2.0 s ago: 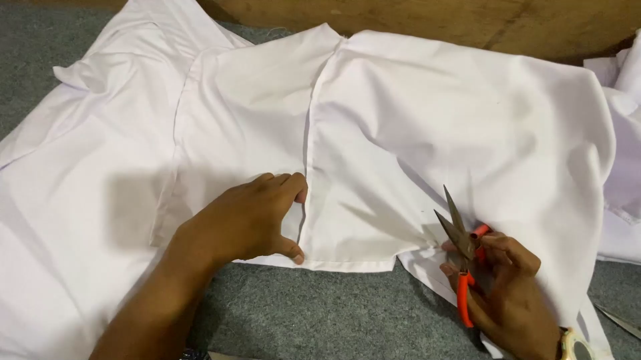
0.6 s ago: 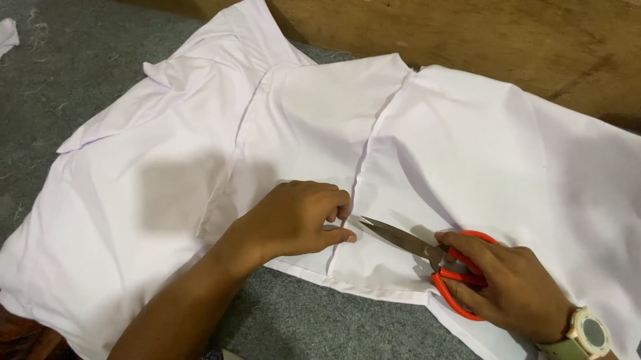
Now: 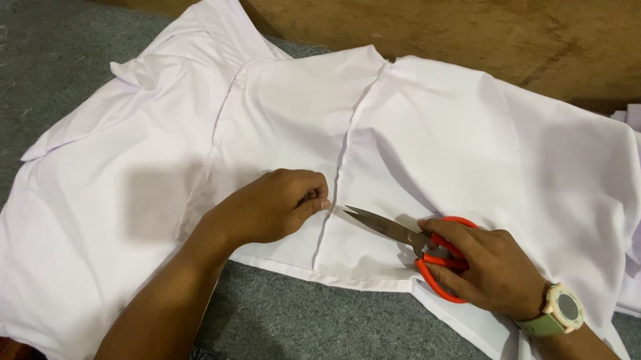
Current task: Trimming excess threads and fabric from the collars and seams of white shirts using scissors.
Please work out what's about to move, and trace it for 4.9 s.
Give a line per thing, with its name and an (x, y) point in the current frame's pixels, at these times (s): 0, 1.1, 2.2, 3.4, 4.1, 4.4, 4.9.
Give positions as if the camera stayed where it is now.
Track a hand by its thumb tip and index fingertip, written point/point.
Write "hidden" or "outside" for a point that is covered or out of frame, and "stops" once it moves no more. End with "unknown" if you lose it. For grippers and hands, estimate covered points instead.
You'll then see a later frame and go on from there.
red-handled scissors: (422, 245) (412, 326) (482, 134) (404, 84) stops
white shirt with blue collar label: (421, 175) (435, 218) (434, 246) (455, 243) (476, 238) (458, 232) (466, 233)
left hand: (325, 203)/(314, 214) (223, 229)/(212, 185) (348, 192)/(341, 150) (346, 139)/(351, 138) (463, 301)/(460, 289) (372, 160)/(326, 98) (442, 265)/(435, 259)
right hand: (429, 268)/(428, 224) (425, 349)/(419, 277) (470, 159)/(515, 95) (399, 201)/(395, 193) (393, 176)/(391, 177) (410, 146)/(407, 145) (407, 157)/(400, 153)

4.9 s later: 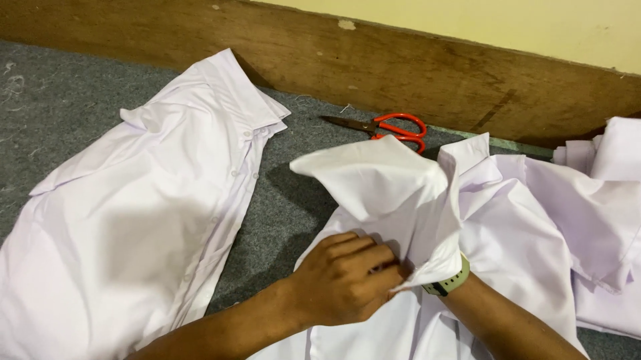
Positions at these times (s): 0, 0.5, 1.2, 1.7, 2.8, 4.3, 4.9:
white shirt with blue collar label: (436, 255) (435, 263) (400, 267) (397, 260) (412, 274) (406, 291) (414, 294)
left hand: (406, 277)/(401, 273) (408, 341)/(415, 350) (307, 179)/(306, 192) (271, 165)/(262, 174) (296, 223)/(326, 195) (278, 191)/(309, 181) (311, 181)/(313, 174)
right hand: (385, 190)/(379, 186) (368, 215)/(353, 202) (387, 214)/(383, 189) (462, 179)/(501, 183) (383, 320)/(356, 266) (442, 312)/(441, 315) (352, 262)/(356, 215)

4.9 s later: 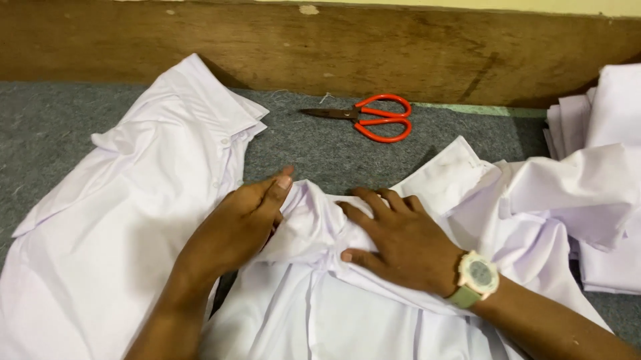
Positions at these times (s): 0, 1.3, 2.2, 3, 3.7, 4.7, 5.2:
red-handled scissors: (356, 115) (356, 115) (356, 115) (356, 115) (353, 113) (356, 244) (353, 251)
white shirt with blue collar label: (406, 280) (416, 284) (408, 280) (405, 283) (379, 271) (382, 258) (375, 246)
left hand: (285, 178)/(292, 169) (292, 213)/(254, 251) (269, 192)/(293, 187) (288, 196)/(286, 195) (289, 196)/(296, 206) (290, 207)/(302, 207) (285, 217)/(303, 217)
right hand: (341, 255)/(341, 207) (332, 257)/(317, 247) (341, 248)/(321, 228) (343, 241)/(326, 215) (360, 134)/(359, 108) (352, 293)/(357, 221) (353, 290)/(362, 230)

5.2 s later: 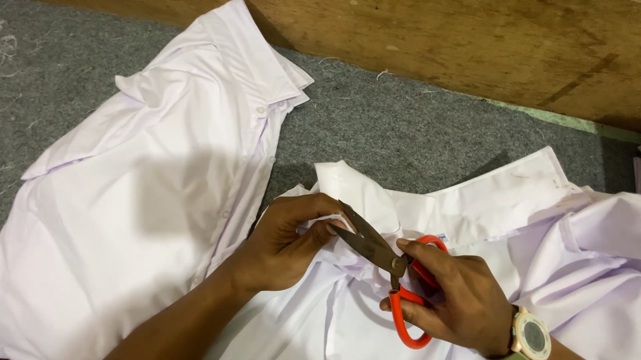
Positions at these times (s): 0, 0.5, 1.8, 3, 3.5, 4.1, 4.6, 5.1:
red-handled scissors: (397, 266) (397, 269) (397, 270) (397, 269) (397, 270) (398, 269) (436, 242) (435, 242)
white shirt with blue collar label: (446, 285) (448, 286) (449, 286) (448, 286) (448, 286) (449, 286) (429, 290) (426, 293)
left hand: (337, 227)/(354, 226) (341, 230)/(355, 220) (344, 231)/(358, 223) (348, 235)/(361, 231) (354, 240)/(362, 239) (357, 243)/(369, 242) (330, 201)/(342, 205) (317, 186)/(330, 190)
right hand: (388, 308)/(412, 246) (393, 311)/(409, 250) (390, 313)/(408, 250) (393, 308)/(409, 249) (387, 315)/(407, 249) (387, 314)/(412, 250) (421, 276)/(440, 219) (418, 275)/(440, 220)

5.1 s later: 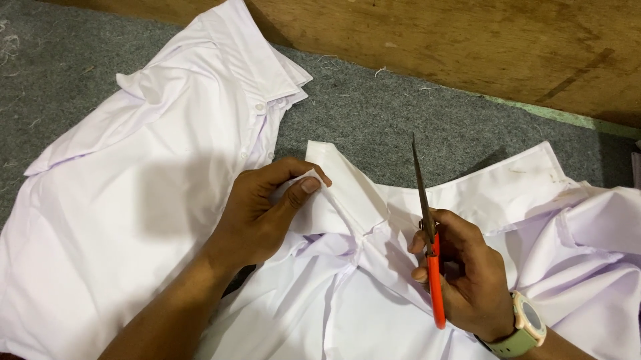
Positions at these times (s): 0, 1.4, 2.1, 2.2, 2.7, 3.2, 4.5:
red-handled scissors: (431, 236) (443, 230) (403, 274) (397, 273) (397, 277) stops
left hand: (313, 180)/(326, 184) (290, 219)/(321, 151) (315, 246)/(329, 237) (316, 245)/(328, 233) (302, 228)/(325, 240) (319, 252)/(327, 240) (320, 252)/(329, 244)
right hand: (414, 269)/(436, 214) (425, 256)/(446, 208) (398, 301)/(407, 252) (398, 303)/(402, 252) (398, 301)/(403, 255) (399, 306)/(406, 255) (395, 308)/(403, 255)

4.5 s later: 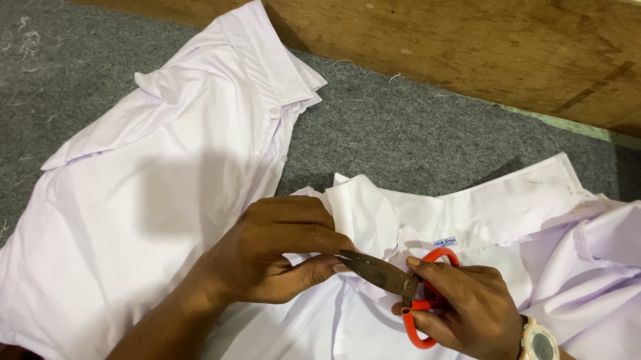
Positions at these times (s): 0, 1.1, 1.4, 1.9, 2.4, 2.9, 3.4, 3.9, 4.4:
left hand: (341, 256)/(350, 248) (338, 233)/(337, 245) (334, 232)/(336, 244) (338, 247)/(345, 240) (330, 235)/(342, 239) (330, 237)/(330, 238) (340, 245)/(333, 241) stops
right hand: (408, 316)/(418, 262) (419, 313)/(425, 266) (420, 309)/(422, 262) (415, 316)/(416, 265) (413, 313)/(415, 264) (407, 315)/(413, 264) (400, 318)/(411, 264) (412, 312)/(415, 264) (409, 312)/(414, 263)

